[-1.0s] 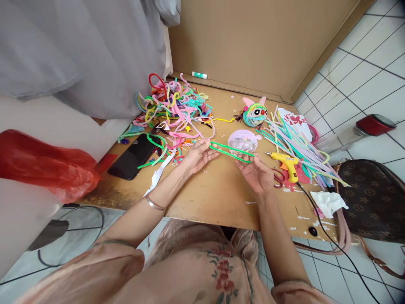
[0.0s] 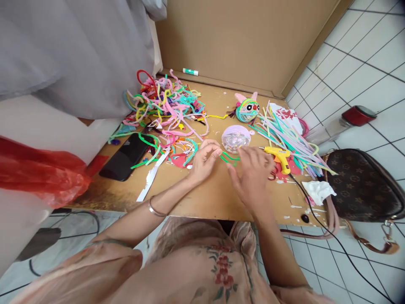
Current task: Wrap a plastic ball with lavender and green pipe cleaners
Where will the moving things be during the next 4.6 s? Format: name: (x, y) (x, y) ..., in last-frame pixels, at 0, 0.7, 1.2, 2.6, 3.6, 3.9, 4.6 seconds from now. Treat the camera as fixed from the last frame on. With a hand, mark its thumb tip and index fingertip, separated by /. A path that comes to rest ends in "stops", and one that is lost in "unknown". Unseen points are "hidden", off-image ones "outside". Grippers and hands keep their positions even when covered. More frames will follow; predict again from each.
folded green pipe cleaner: (230, 158) (224, 151) (232, 152) (234, 137) (228, 134) stops
left hand: (223, 150)/(220, 157) (203, 135)/(201, 144) (213, 139)/(208, 144) (217, 129)/(216, 134) (211, 124)/(209, 130) stops
right hand: (230, 163)/(232, 153) (240, 160)/(242, 173) (255, 157)/(253, 169) (242, 142)/(248, 143) (242, 138)/(247, 138) (241, 140)/(244, 139) (241, 135)/(238, 131)

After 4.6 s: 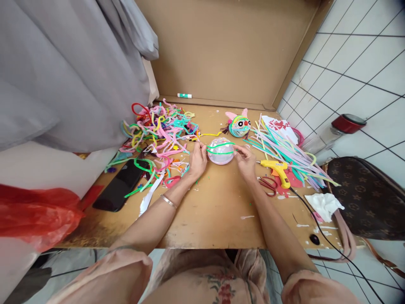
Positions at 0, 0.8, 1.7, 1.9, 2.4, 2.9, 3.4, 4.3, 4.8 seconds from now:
folded green pipe cleaner: (221, 149) (221, 149) (225, 155) (223, 156) (228, 157) (225, 152) stops
left hand: (205, 145)/(203, 150) (205, 145)/(204, 150) (208, 153)/(206, 157) (209, 155)/(206, 158) (214, 154)/(212, 156) stops
right hand: (234, 151)/(231, 147) (233, 153)/(232, 148) (235, 159)/(234, 151) (235, 160)/(233, 154) (240, 157)/(243, 156) (236, 158)/(238, 154) (237, 157)/(235, 156) unknown

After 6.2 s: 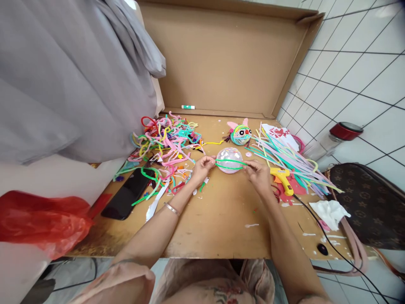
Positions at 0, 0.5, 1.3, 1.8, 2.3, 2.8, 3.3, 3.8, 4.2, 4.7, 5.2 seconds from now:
left hand: (217, 160)/(213, 164) (218, 161)/(214, 164) (218, 159)/(214, 163) (218, 160)/(217, 162) (218, 158)/(218, 160) (218, 160)/(218, 161) (217, 159)/(216, 160) (218, 159)/(215, 159) (219, 160)/(216, 161) (219, 160)/(217, 162) (221, 162)/(216, 155)

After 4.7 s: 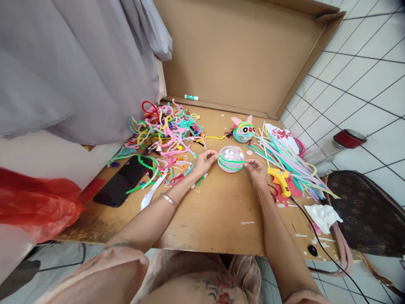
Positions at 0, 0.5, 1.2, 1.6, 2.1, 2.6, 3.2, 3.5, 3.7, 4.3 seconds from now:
folded green pipe cleaner: (231, 164) (232, 165) (231, 165) (231, 163) (228, 170) (223, 162) (231, 169) (227, 176) (228, 177) (234, 182)
left hand: (220, 156)/(218, 157) (222, 158)/(217, 151) (221, 156)/(217, 159) (218, 154)/(214, 159) (225, 160)/(221, 165) (210, 145)/(206, 152) (216, 155)/(212, 159) (220, 160)/(218, 164) (226, 165)/(223, 169) (238, 167)/(233, 169)
right hand: (243, 164)/(246, 163) (243, 164)/(246, 163) (242, 163)/(245, 163) (247, 163)/(247, 161) (231, 171)/(225, 165) (234, 171)/(231, 175) (242, 173)/(234, 165) (250, 166)/(241, 162) (228, 174)/(227, 179) (231, 169)/(231, 177)

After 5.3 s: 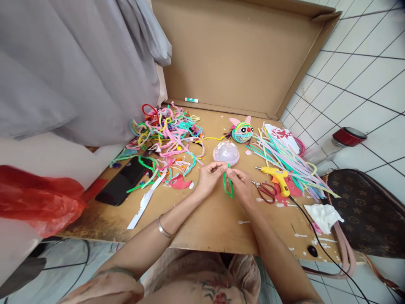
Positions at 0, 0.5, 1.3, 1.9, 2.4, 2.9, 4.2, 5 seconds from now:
folded green pipe cleaner: (228, 182) (227, 182) (221, 188) (221, 186) (212, 194) (206, 172) (211, 174) (215, 176)
left hand: (230, 166)/(227, 170) (230, 166)/(227, 172) (227, 167)/(223, 173) (234, 173)/(233, 173) (231, 170)/(225, 176) (213, 149)/(208, 153) (215, 153)/(211, 159) (219, 155)/(216, 160)
right hand: (227, 168)/(230, 182) (226, 170)/(229, 183) (228, 170)/(226, 172) (236, 167)/(237, 171) (228, 170)/(230, 173) unknown

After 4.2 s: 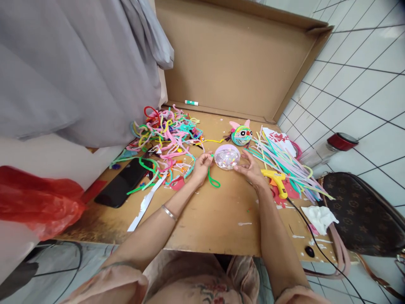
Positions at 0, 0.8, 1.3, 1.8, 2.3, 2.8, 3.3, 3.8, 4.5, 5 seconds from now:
folded green pipe cleaner: (211, 177) (215, 178) (214, 178) (215, 179) (215, 179) (215, 178) (221, 170) (229, 184) (227, 183) (227, 181)
left hand: (215, 156)/(211, 162) (219, 157)/(216, 163) (218, 156)/(215, 161) (221, 158)/(218, 162) (220, 157)/(217, 163) (219, 156)/(217, 161) (229, 166)/(226, 170) (237, 176)/(233, 180) (231, 170)/(228, 176) (232, 172)/(230, 176)
right hand: (233, 167)/(239, 150) (233, 165)/(241, 149) (235, 164)/(243, 149) (231, 164)/(238, 150) (234, 164)/(243, 149) (234, 163)/(243, 149) (244, 157)/(243, 156) (234, 172)/(235, 174) (235, 171)/(234, 172) (230, 172)/(231, 174)

